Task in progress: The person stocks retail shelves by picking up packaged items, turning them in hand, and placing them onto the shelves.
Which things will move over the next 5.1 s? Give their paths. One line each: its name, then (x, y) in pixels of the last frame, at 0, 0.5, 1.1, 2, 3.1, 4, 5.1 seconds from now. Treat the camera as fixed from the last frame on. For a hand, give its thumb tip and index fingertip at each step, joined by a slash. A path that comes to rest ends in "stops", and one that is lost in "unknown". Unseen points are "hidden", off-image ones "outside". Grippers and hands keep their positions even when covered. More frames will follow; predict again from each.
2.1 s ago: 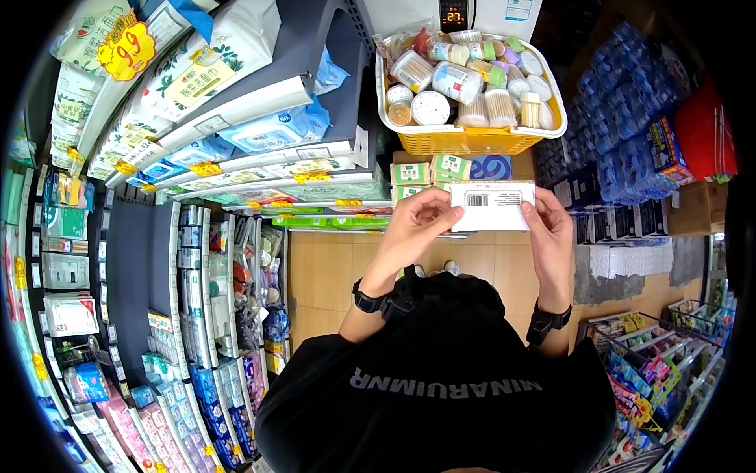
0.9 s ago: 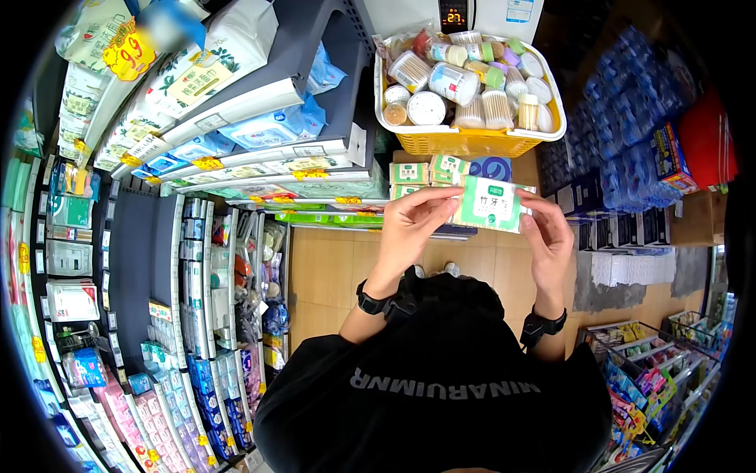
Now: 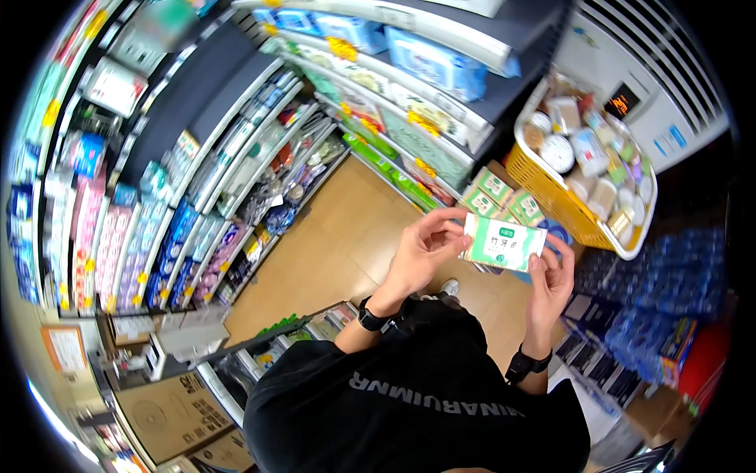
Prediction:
green and white toothpick packet: (503, 245) (346, 205) (241, 201) (212, 153) (191, 125) hidden hidden
left hand: (468, 241)/(467, 215) (303, 219)/(303, 203) (210, 217)/(212, 208) (188, 165)/(190, 163) (171, 138)/(170, 138) (164, 147)/(167, 144) (161, 150)/(166, 147)
right hand: (532, 258)/(547, 236) (367, 208)/(370, 178) (243, 200)/(244, 178) (212, 142)/(212, 134) (192, 115)/(194, 115) (213, 110)/(213, 109) (200, 115)/(204, 110)

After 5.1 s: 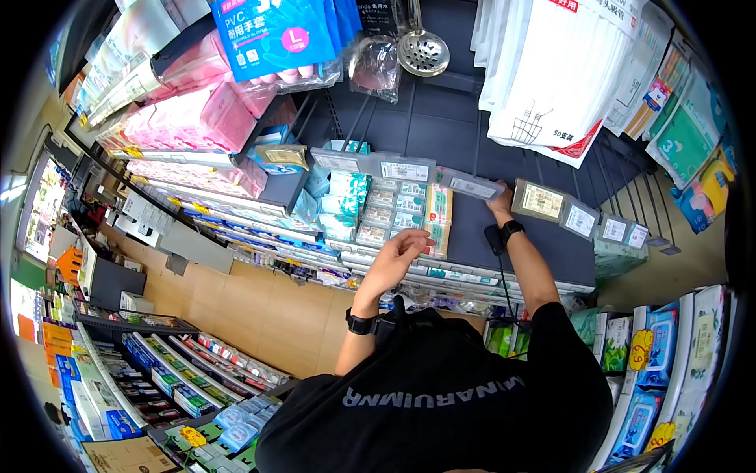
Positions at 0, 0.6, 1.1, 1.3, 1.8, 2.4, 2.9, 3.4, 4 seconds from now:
left hand: (423, 241)/(429, 236) (438, 255)/(435, 236) (459, 296)/(452, 269) (463, 331)/(454, 302) (476, 410)/(479, 391) (482, 451)/(488, 433) outside outside outside
right hand: (482, 185)/(491, 186) (493, 245)/(489, 240) (518, 313)/(524, 291) (533, 345)/(535, 328) (528, 424)/(536, 406) (517, 468)/(530, 451) unknown

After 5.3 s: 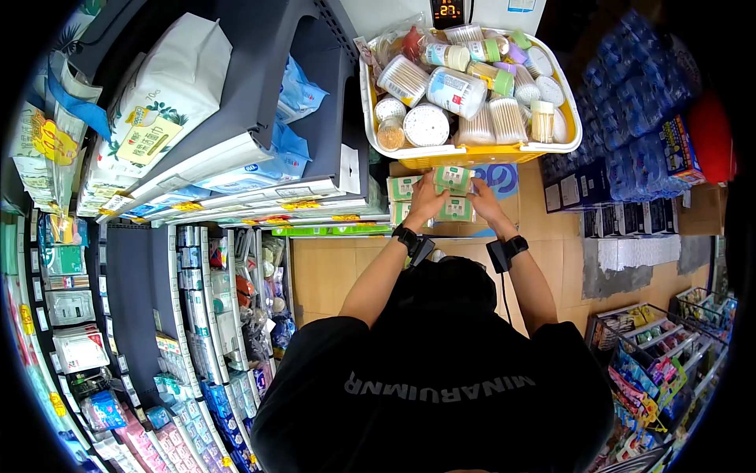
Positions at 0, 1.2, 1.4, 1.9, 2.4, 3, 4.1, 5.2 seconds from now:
green and white toothpick packet: (452, 180) (450, 191) (434, 212) (342, 268) (261, 337) (211, 358) (192, 335) (169, 335)
left hand: (446, 192)/(435, 169) (429, 203)/(417, 192) (409, 223)/(398, 208) (329, 289)/(325, 281) (256, 357)/(257, 351) (214, 374)/(212, 365) (179, 354)/(185, 349) (175, 345)/(172, 338)
right hand: (467, 194)/(469, 179) (474, 206)/(474, 191) (463, 216)/(460, 200) (371, 258)/(357, 242) (273, 320)/(258, 310) (212, 343)/(201, 337) (198, 314)/(192, 314) (176, 340)/(170, 331)

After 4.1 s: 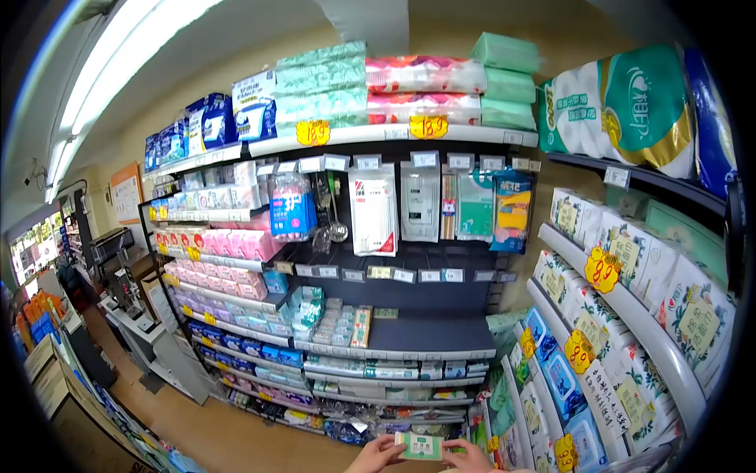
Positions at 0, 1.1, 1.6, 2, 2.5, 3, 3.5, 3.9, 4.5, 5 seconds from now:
green and white toothpick packet: (419, 447) (430, 431) (436, 439) (431, 447) (419, 458) (406, 466) (408, 468) (405, 469) (405, 469) outside
left hand: (405, 441)/(402, 437) (423, 446)/(426, 433) (412, 446)/(411, 433) (407, 453)/(406, 432) (391, 451)/(393, 439) (382, 448)/(385, 448) (383, 447)/(385, 449) (380, 448)/(382, 452) (377, 450)/(382, 451) (395, 469)/(398, 469)
right hand: (443, 455)/(441, 443) (429, 448)/(434, 433) (457, 445)/(455, 432) (456, 450)/(460, 435) (444, 463)/(450, 446) outside/(436, 461) outside/(435, 465) outside/(433, 465) outside/(434, 462) (429, 468)/(428, 459)

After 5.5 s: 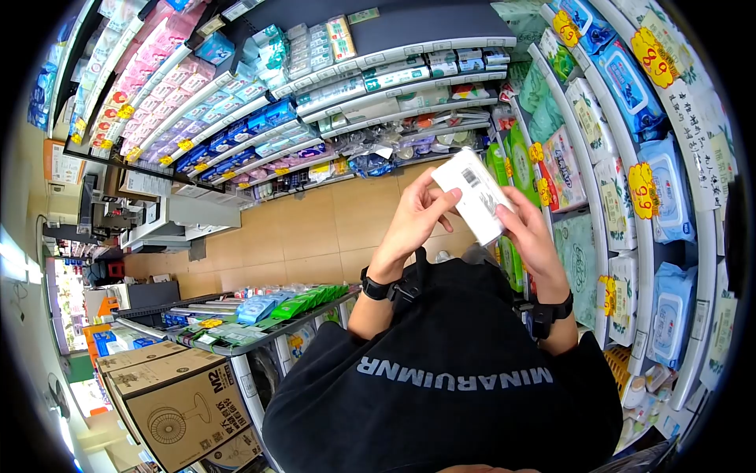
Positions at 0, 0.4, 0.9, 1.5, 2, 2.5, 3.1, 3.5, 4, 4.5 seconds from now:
green and white toothpick packet: (475, 196) (478, 190) (476, 189) (473, 189) (460, 189) (437, 170) (396, 79) (385, 48) (380, 32) (373, 29)
left hand: (460, 192)/(462, 183) (458, 202)/(459, 188) (445, 196)/(447, 197) (429, 190)/(442, 179) (425, 199)/(414, 159) (400, 178)/(389, 153) (364, 76)/(359, 68) (360, 44)/(357, 42) (356, 34)/(350, 34) (347, 36)/(348, 37)
right hand: (498, 209)/(490, 193) (512, 197)/(512, 175) (511, 194)/(509, 180) (511, 192)/(507, 180) (496, 192)/(496, 172) (467, 165)/(470, 137) (414, 68)/(417, 55) (399, 37)/(403, 30) (391, 21)/(394, 17) (382, 18)/(385, 15)

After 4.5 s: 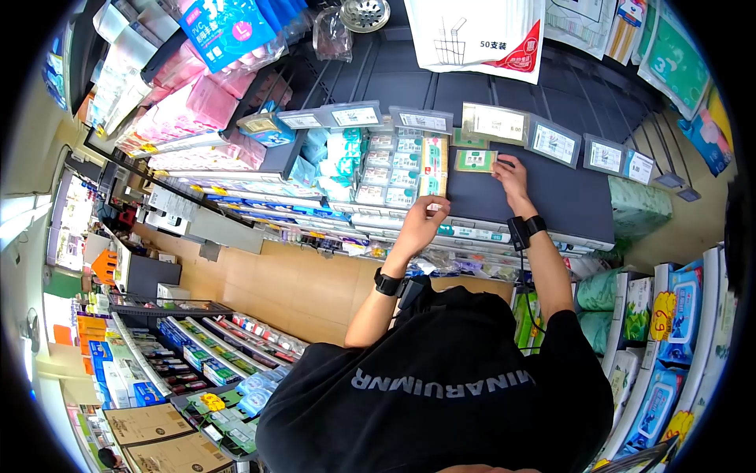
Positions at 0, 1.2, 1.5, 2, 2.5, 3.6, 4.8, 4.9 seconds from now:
left hand: (447, 209)/(446, 204) (435, 204)/(437, 200) (437, 212)/(440, 205) (446, 275)/(453, 263) (419, 402)/(426, 391) outside outside outside
right hand: (493, 164)/(497, 157) (478, 166)/(495, 150) (514, 192)/(509, 183) (534, 304)/(532, 279) (485, 441)/(498, 419) outside outside outside

